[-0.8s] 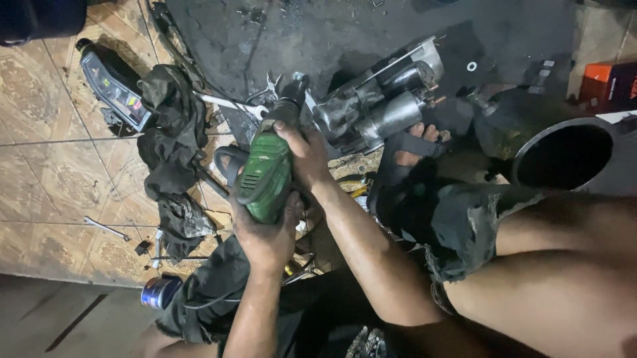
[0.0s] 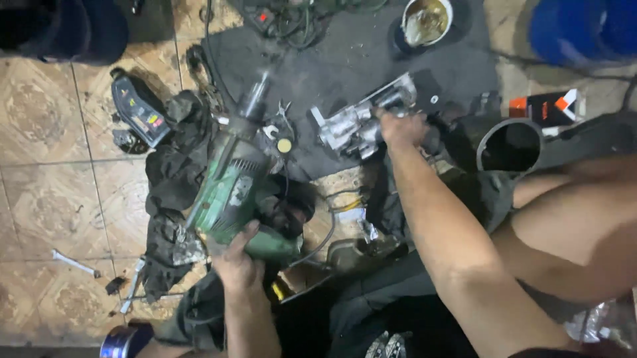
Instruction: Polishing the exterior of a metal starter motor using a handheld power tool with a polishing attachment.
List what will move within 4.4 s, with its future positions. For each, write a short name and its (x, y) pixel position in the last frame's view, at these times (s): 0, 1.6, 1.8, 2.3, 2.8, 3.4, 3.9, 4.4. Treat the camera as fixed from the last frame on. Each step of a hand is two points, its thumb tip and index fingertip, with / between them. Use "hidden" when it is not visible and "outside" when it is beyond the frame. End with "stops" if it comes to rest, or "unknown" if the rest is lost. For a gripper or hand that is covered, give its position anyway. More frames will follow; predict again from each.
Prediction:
green electric drill: (234, 189) (35, 236) (66, 211) (62, 228) (84, 225) (109, 221) stops
silver metal starter motor: (364, 119) (273, 159) (299, 140) (262, 120) (262, 120) (266, 136) (303, 124) (270, 114)
black and yellow hand tool: (214, 210) (214, 210) (214, 210) (214, 210) (214, 210) (214, 210) (223, 214) (225, 143)
left hand: (260, 218)/(232, 205) (119, 242)/(81, 212) (105, 228)/(64, 196) (50, 234)/(62, 229) unknown
right hand: (381, 112)/(411, 122) (337, 141)/(352, 110) (348, 112)/(363, 88) (386, 115)/(376, 86) (333, 171)/(313, 163) (350, 153)/(338, 149) (345, 143)/(341, 140) (295, 106)/(262, 100)

